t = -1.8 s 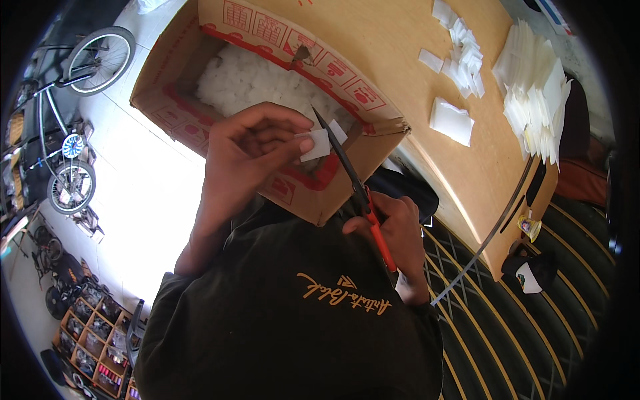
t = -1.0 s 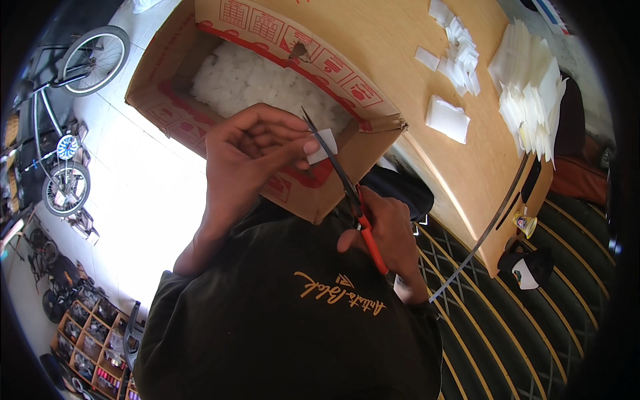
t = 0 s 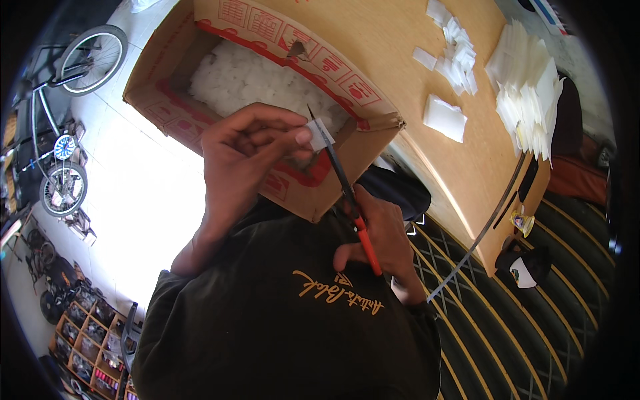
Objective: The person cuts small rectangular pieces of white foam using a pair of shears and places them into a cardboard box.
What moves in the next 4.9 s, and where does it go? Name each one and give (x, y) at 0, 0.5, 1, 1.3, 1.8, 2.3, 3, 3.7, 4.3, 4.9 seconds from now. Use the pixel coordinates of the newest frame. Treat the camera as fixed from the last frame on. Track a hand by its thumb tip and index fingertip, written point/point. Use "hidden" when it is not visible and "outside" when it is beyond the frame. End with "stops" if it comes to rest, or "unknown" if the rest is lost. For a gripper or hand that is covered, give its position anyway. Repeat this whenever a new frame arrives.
red-handled shears: (352, 201) (349, 199) (345, 196) (334, 192) (334, 192) (331, 194) (350, 200) stops
white foam strip: (318, 135) (320, 150) hidden hidden hidden hidden hidden hidden hidden hidden
white foam strip: (424, 58) (424, 58) (424, 58) (424, 58) (418, 60) (372, 38) (324, 138) (308, 142) (318, 150) (306, 139)
left hand: (301, 134)/(299, 120) (307, 141)/(305, 131) (252, 82)/(258, 68) (406, 25)/(402, 17) (402, 54)/(407, 50) (369, 43)/(357, 31) (323, 135)/(320, 135) (307, 141)/(305, 137) (310, 149)/(303, 144) (300, 139)/(296, 132)
right hand: (322, 267)/(350, 202) (321, 238)/(350, 207) (325, 261)/(338, 214) (310, 246)/(328, 212) (315, 234)/(325, 208) (314, 233)/(328, 207) (325, 246)/(352, 211) (330, 271)/(353, 206) (325, 245)/(353, 198) (330, 262)/(353, 209)

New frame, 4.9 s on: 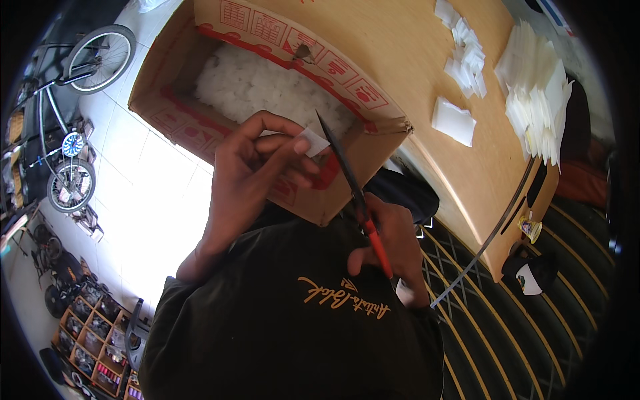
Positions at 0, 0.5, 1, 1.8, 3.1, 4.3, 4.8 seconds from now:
red-handled shears: (361, 205) (358, 205) (358, 200) (337, 191) (336, 190) (356, 206) (360, 207)
white foam strip: (312, 142) (326, 152) (311, 146) hidden hidden hidden hidden
white foam strip: hidden hidden hidden hidden (507, 30) (334, 149) (320, 143)
left hand: (306, 141)/(302, 134) (309, 151)/(305, 141) (300, 146)/(300, 134) (473, 80)/(475, 74) (512, 34)/(504, 27) (328, 149)/(326, 141) (318, 142)/(319, 126)
right hand: (335, 266)/(360, 212) (329, 256)/(359, 194) (334, 260)/(356, 216) (316, 232)/(331, 204) (322, 223)/(332, 202) (329, 242)/(358, 219) (331, 272)/(356, 207)

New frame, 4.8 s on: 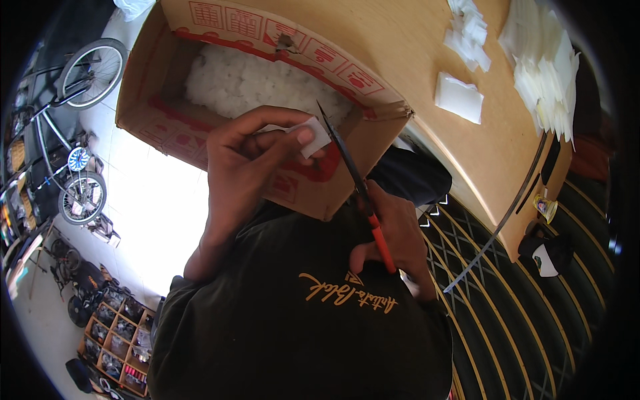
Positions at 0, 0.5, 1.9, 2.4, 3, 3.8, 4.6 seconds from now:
red-handled shears: (364, 196) (362, 196) (365, 197) (366, 192) (358, 185) (347, 184) (343, 179)
white foam strip: (310, 136) (328, 143) (319, 129) (326, 144) hidden hidden hidden
left hand: (307, 136)/(308, 118) (316, 142)/(310, 131) (305, 133)/(293, 115) (312, 138)/(304, 123) (267, 110)/(272, 88) (458, 98)/(464, 75) (464, 58)/(471, 50)
right hand: (338, 265)/(361, 195) (334, 245)/(361, 196) (335, 250)/(364, 188) (339, 233)/(371, 193) (334, 253)/(354, 192) (332, 222)/(337, 197) (334, 215)/(331, 190)

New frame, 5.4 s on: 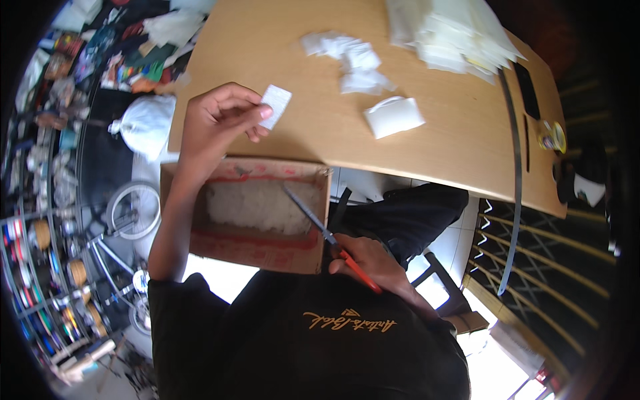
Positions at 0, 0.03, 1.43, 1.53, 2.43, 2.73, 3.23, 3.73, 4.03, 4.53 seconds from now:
red-handled shears: (331, 239) (332, 240) (347, 238) (348, 238) (347, 238) (352, 238) (339, 242) (328, 240) stops
white foam strip: (273, 106) (272, 119) (288, 213) (288, 213) (291, 218) (285, 221) hidden hidden hidden hidden
white foam strip: hidden hidden hidden hidden hidden hidden hidden hidden (397, 73) (265, 114)
left hand: (265, 111)/(263, 107) (262, 123)/(259, 118) (279, 217)/(276, 208) (280, 219)/(276, 210) (285, 219)/(281, 212) (281, 221)/(280, 219) (241, 153)/(240, 143) (379, 85)/(386, 78) (394, 76)/(395, 71) (264, 119)/(259, 115)
right hand: (324, 272)/(335, 251) (324, 274)/(335, 251) (339, 284)/(359, 246) (341, 282)/(361, 248) (337, 282)/(359, 247) (347, 295)/(361, 254) (332, 294)/(344, 254) (317, 282)/(335, 254) stops

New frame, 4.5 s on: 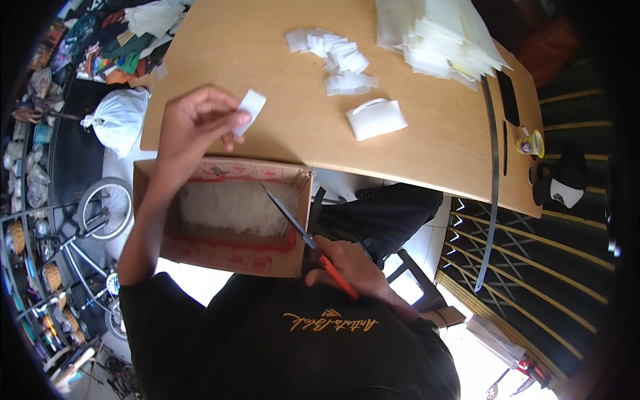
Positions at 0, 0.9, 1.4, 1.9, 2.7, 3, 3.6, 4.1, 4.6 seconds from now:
red-handled shears: (310, 242) (323, 241) (326, 242) (328, 240) (330, 240) (329, 241) (329, 240) (334, 236) (327, 239)
white foam strip: (248, 111) (276, 215) (266, 214) (268, 222) (267, 212) stops
left hand: (247, 116)/(242, 112) (269, 217)/(265, 209) (261, 218)/(258, 208) (262, 218)/(260, 210) (260, 218)/(257, 208) (258, 223)/(253, 213) (260, 217)/(256, 210) stops
right hand: (301, 281)/(318, 255) (310, 285)/(330, 252) (323, 304)/(335, 255) (316, 283)/(344, 252) (318, 279)/(339, 248) (316, 282)/(343, 255) (321, 285)/(340, 254) (329, 271)/(333, 254) (338, 306)/(328, 250)

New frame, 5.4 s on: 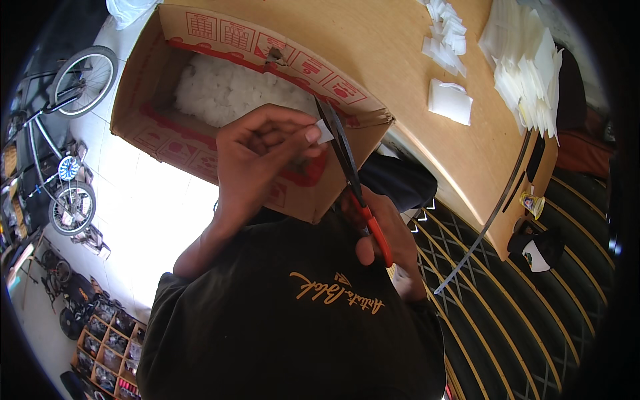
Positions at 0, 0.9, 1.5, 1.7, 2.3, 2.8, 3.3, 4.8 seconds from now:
red-handled shears: (357, 191) (351, 189) (337, 182) (334, 181) (335, 183) (342, 188) (350, 191) (354, 193)
white foam strip: hidden hidden hidden hidden outside (318, 137) (302, 147) (317, 137)
left hand: (313, 132)/(312, 121) (309, 138)/(308, 128) (444, 51)/(449, 44) (449, 58)/(454, 55) outside (326, 130)/(320, 124) (314, 139)/(308, 133) (307, 134)/(302, 120)
right hand: (343, 263)/(349, 206) (329, 233)/(356, 211) (321, 228)/(325, 206) (324, 223)/(323, 207) (316, 232)/(329, 201) (318, 238)/(347, 207) (328, 234)/(357, 210) (331, 256)/(359, 206)

